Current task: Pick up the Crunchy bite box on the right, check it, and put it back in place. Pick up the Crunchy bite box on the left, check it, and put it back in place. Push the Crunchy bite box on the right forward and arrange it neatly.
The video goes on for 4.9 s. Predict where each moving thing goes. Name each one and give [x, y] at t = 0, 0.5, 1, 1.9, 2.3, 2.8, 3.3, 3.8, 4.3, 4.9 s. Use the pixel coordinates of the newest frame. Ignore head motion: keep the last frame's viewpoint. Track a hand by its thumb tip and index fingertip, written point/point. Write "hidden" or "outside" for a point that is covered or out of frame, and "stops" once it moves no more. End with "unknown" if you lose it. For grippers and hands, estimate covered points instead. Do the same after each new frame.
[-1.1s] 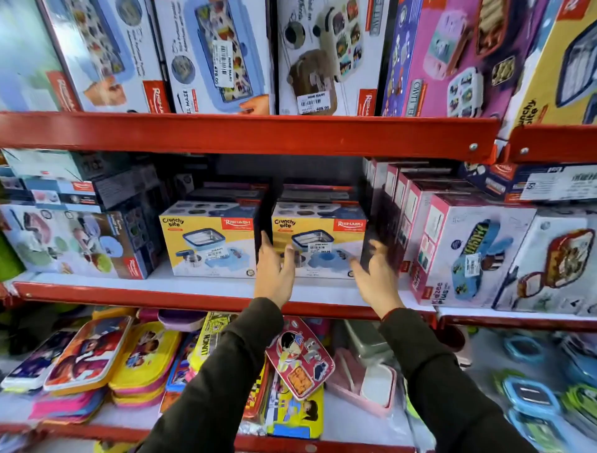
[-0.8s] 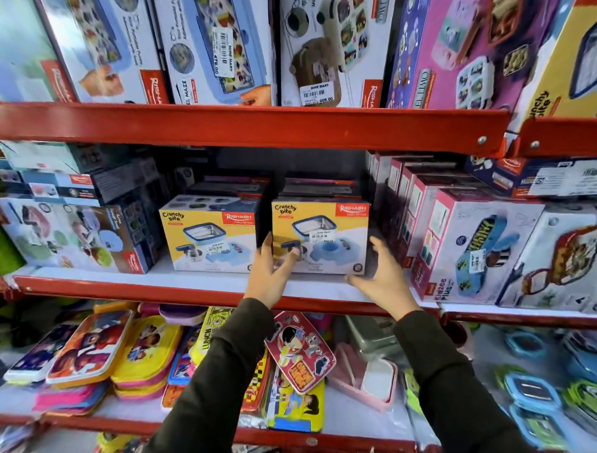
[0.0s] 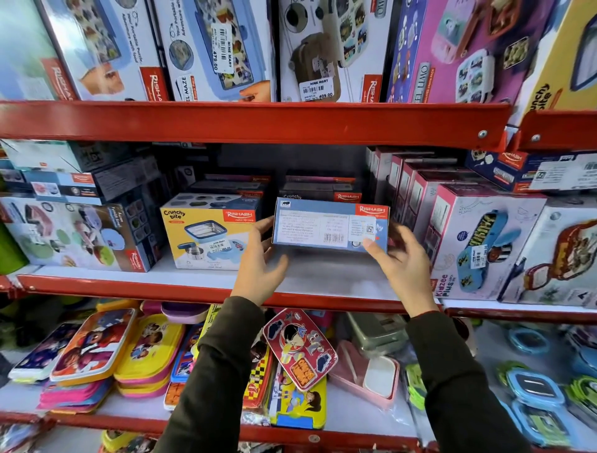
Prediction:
Crunchy bite lunch box carton: [331, 225] [327, 231] stops
Crunchy bite lunch box carton: [211, 233] [211, 233] [211, 233] [215, 231] [202, 230] [200, 225] [212, 232] [207, 231] [197, 245] [196, 246]
left hand: [288, 256]/[276, 223] [285, 232]/[275, 213] [273, 240]/[264, 217] [191, 249]/[180, 239] [171, 266]/[152, 220] [159, 239]/[145, 211] [167, 227]/[163, 211] [145, 216]/[160, 207] [118, 233]/[149, 219] [93, 238]/[110, 221]
right hand: [363, 246]/[379, 227] [359, 240]/[377, 220] [359, 243]/[374, 221] [231, 272]/[260, 245] [218, 267]/[243, 235] [230, 245]/[246, 227] [241, 240]/[259, 223] [244, 236]/[251, 218] [240, 256]/[248, 234] [254, 258]/[268, 238]

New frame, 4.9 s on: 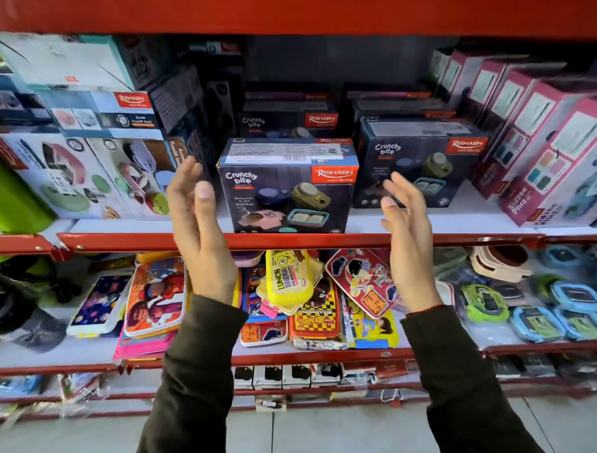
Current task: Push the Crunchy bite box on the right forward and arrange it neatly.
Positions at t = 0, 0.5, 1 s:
left hand: [202, 188]/[195, 162] [445, 161]/[397, 139] [394, 157]/[368, 151]
right hand: [387, 201]/[390, 174] [516, 170]/[498, 157] [530, 154]/[479, 154]

